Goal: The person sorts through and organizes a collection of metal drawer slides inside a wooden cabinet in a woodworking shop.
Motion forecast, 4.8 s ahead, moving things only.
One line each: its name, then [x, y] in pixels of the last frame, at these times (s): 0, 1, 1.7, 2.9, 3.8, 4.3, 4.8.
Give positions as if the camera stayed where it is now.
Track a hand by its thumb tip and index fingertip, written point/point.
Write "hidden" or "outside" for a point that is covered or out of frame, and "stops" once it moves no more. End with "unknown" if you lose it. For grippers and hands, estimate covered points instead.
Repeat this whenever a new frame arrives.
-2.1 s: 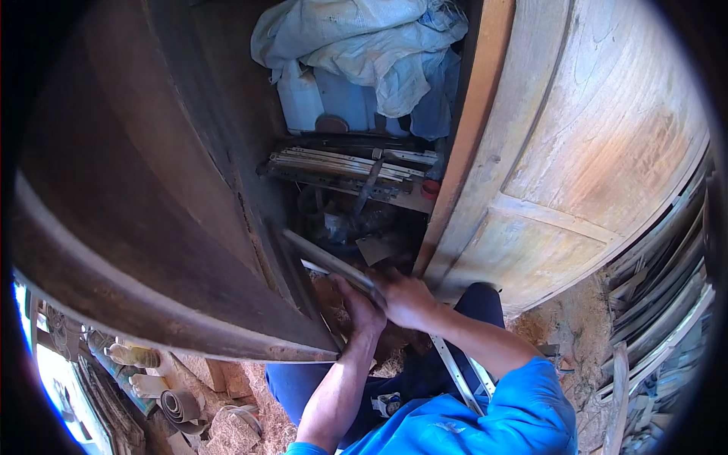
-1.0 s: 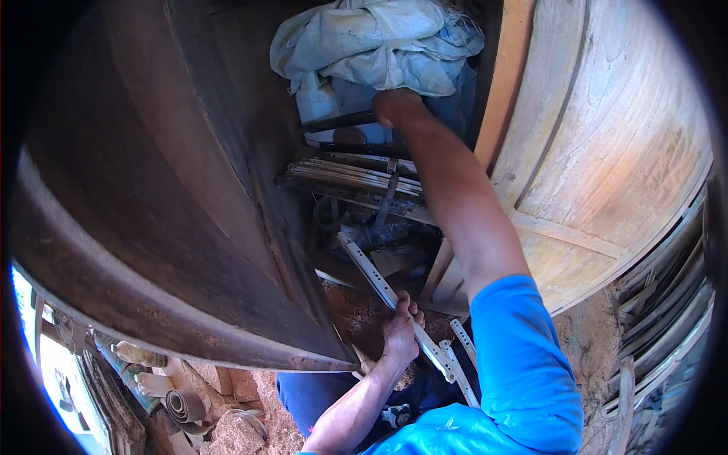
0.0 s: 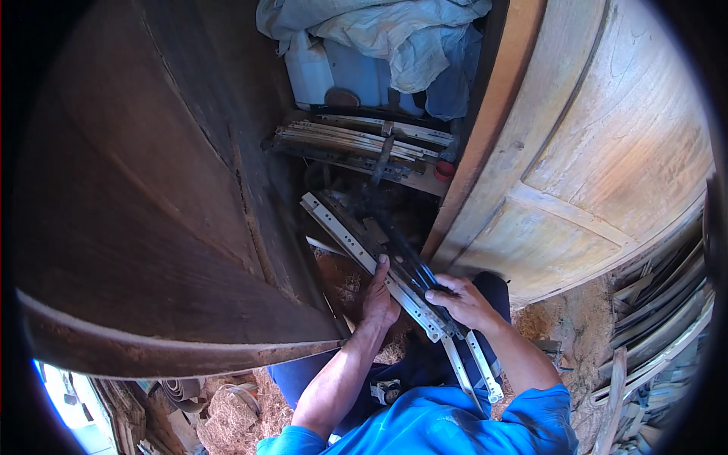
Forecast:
bundle of white and dark drawer slides: [373, 266] [381, 276] [383, 271] [391, 281] [392, 299] [391, 303] [391, 321]
black drawer slide: [412, 259] [397, 271] [394, 266] hidden hidden hidden hidden
thin rusty rod: hidden hidden hidden [369, 112] [344, 195] [373, 198] hidden
left hand: [381, 256]/[395, 255] [382, 259]/[398, 256] [391, 261]/[395, 254] [401, 271]/[401, 272] [397, 287]/[399, 288] [399, 291]/[401, 292] [393, 305]/[396, 309]
right hand: [428, 296]/[425, 289] [416, 282]/[407, 263] [413, 287]/[413, 273] [390, 98]/[402, 97] [376, 214]/[376, 204] [375, 220]/[383, 215] [405, 295]/[404, 294]

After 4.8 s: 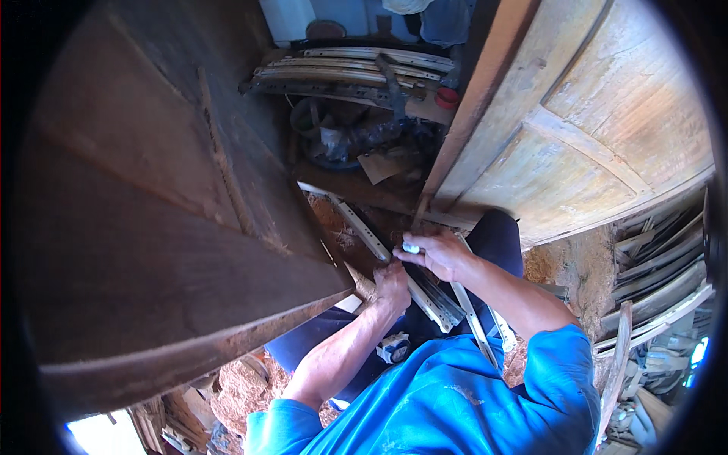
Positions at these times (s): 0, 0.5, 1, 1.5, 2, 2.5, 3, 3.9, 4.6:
bundle of white and dark drawer slides: [395, 266] [397, 262] [401, 256] [397, 253] [403, 252] [399, 250] [397, 248] [396, 246] [403, 245]
small white and blue piece: [411, 247] [400, 160] hidden hidden hidden hidden hidden hidden hidden
bunch of white drawer slides: [345, 72] [345, 72] [345, 72] [345, 72] [341, 64] [324, 62] [335, 41] [342, 46] [348, 46]
left hand: [395, 249]/[399, 252] [403, 243]/[403, 250] [408, 240]/[408, 245] [404, 238]/[404, 240] [409, 237]/[410, 241] [403, 236]/[406, 238] [403, 234]/[406, 237] [405, 233]/[409, 235] [410, 231]/[413, 233]
right hand: [408, 237]/[407, 235] [397, 158]/[394, 157] [383, 153]/[389, 150] [388, 61]/[395, 61] [368, 33]/[373, 30] [349, 102]/[336, 60] [357, 49]/[346, 38] [365, 34]/[355, 30] [380, 81]/[375, 76]

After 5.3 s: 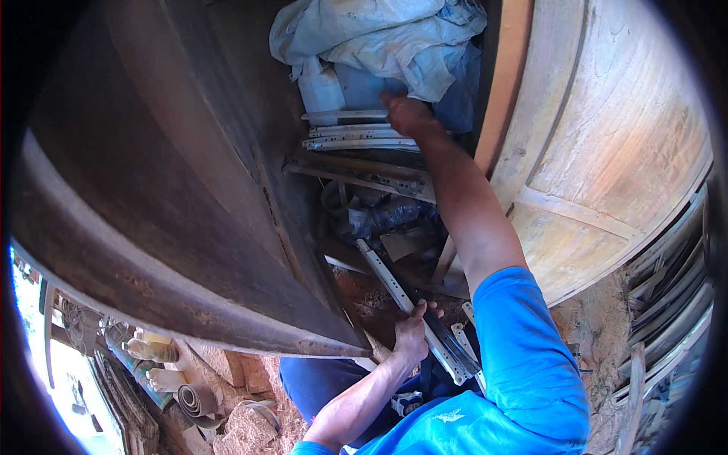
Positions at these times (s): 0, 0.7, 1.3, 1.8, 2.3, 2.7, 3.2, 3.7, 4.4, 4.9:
bundle of white and dark drawer slides: [416, 312] [413, 311] [392, 316] [400, 317] [403, 314] [405, 303] [405, 307] [389, 288] [404, 302] [411, 308]
grey metal drawer slide: [366, 167] [366, 167] [421, 231] [503, 343] [483, 327] [412, 307] hidden hidden hidden hidden
dark metal drawer slide: [355, 177] [355, 177] [355, 177] [355, 177] [355, 177] [355, 177] [353, 178] [381, 207] [407, 296] hidden
left hand: [423, 301]/[425, 302] [418, 299]/[422, 301] [394, 297]/[403, 302] [402, 298]/[406, 298] [397, 293]/[409, 297] [402, 293]/[417, 295] [406, 294]/[416, 297] [374, 279]/[397, 273] [400, 289]/[412, 285] [416, 298]/[419, 290]
right hand: [388, 115]/[387, 108] [387, 166]/[386, 163] [407, 235]/[415, 247] [499, 344]/[507, 346] [479, 332]/[483, 329] [413, 292]/[419, 288] [383, 199]/[378, 186] [407, 234]/[411, 230] [393, 217]/[394, 195] [382, 143]/[383, 132]

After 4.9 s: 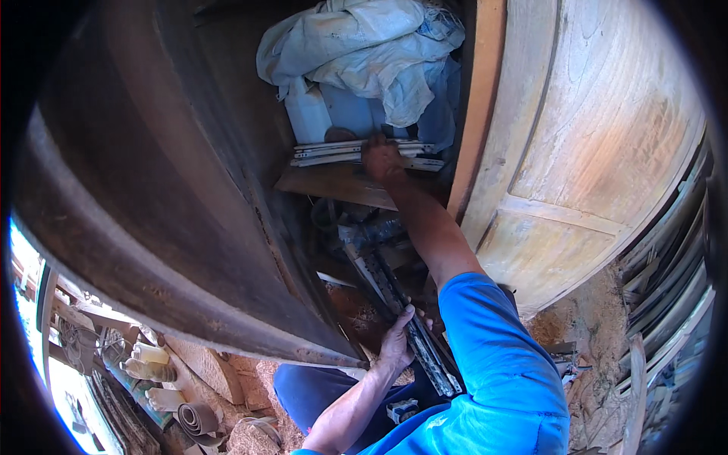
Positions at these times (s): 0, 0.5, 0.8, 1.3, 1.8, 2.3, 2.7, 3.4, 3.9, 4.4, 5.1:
bundle of white and dark drawer slides: [404, 318] [401, 318] [400, 317] [391, 312] [397, 309] [397, 307] [396, 312] [409, 332] [411, 334] [409, 339] [403, 328]
bunch of white drawer slides: [364, 154] [363, 156] [360, 158] [350, 193] [358, 215] [370, 201] [382, 278] [439, 315] [430, 330] hidden hidden
single white drawer slide: hidden hidden hidden [345, 178] [345, 178] [345, 178] [345, 178] [345, 178] [345, 178] [345, 178] [348, 228]
left hand: [408, 308]/[411, 300] [403, 307]/[408, 308] [402, 305]/[408, 309] [388, 303]/[401, 304] [395, 302]/[405, 302] [391, 297]/[402, 296] [359, 300]/[387, 286] [417, 324]/[428, 322] [389, 318]/[429, 308] [389, 319]/[416, 312] [377, 309]/[416, 303]
right hand: [368, 158]/[369, 148] [372, 156]/[371, 145] [365, 157]/[367, 155] [341, 195]/[344, 187] [363, 219]/[362, 213] [373, 207]/[372, 197] [407, 302]/[411, 274] [434, 348]/[435, 338] [440, 346]/[438, 349] [397, 294]/[394, 282] [384, 259]/[381, 237]

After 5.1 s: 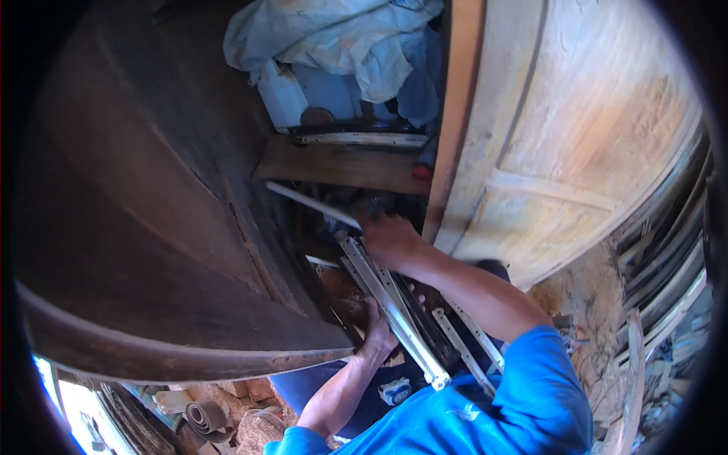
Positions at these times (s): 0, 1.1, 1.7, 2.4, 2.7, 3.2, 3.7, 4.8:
bundle of white and dark drawer slides: [395, 309] [403, 309] [397, 309] [403, 311] [404, 309] [407, 327] [393, 308] [401, 314]
black and white drawer slides: [358, 135] [367, 139] [313, 101] [340, 82] [291, 97] [342, 211] [421, 291] [435, 315]
left hand: [366, 293]/[407, 283] [395, 301]/[414, 296] [393, 300]/[410, 299] [400, 300]/[422, 298] [398, 300]/[412, 299] [384, 297]/[408, 290] [379, 296]/[411, 285] [378, 297]/[409, 292]
right hand: [370, 240]/[365, 218] [359, 135]/[360, 123] [309, 106]/[309, 99] [326, 94]/[328, 90] [308, 117]/[318, 106] [338, 236]/[338, 228] [416, 325]/[417, 304] [432, 321]/[427, 320]

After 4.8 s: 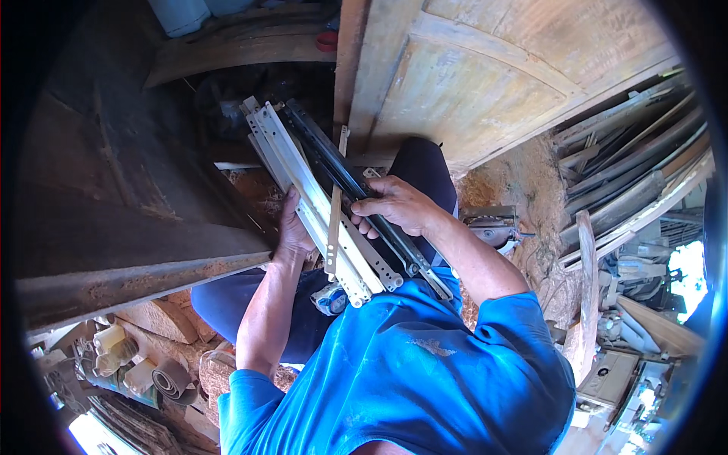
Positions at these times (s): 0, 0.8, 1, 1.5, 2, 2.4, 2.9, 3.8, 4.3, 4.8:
bundle of white and dark drawer slides: [318, 205] [313, 212] [307, 206] [302, 213] [312, 212] [313, 208] [309, 207] [328, 208] [323, 180] [371, 230]
black and white drawer slides: [358, 199] [335, 200] [323, 221] [324, 211] [360, 208] [380, 202] [371, 197] [357, 197] hidden hidden
left hand: [288, 187]/[325, 177] [274, 195]/[313, 176] [274, 194]/[321, 181] [259, 200]/[295, 174] [260, 211]/[317, 177] [261, 211]/[320, 174] [265, 207]/[321, 167] [294, 190]/[330, 179] [336, 198]/[326, 174] [380, 288]/[355, 227]
right hand: [355, 207]/[350, 207] [344, 233]/[350, 208] [337, 250]/[344, 221] [338, 237]/[347, 226] [372, 224]/[380, 225] [378, 213]/[385, 197] [361, 206]/[364, 193] [335, 211]/[340, 192] [360, 200]/[351, 175] [386, 284]/[375, 215]

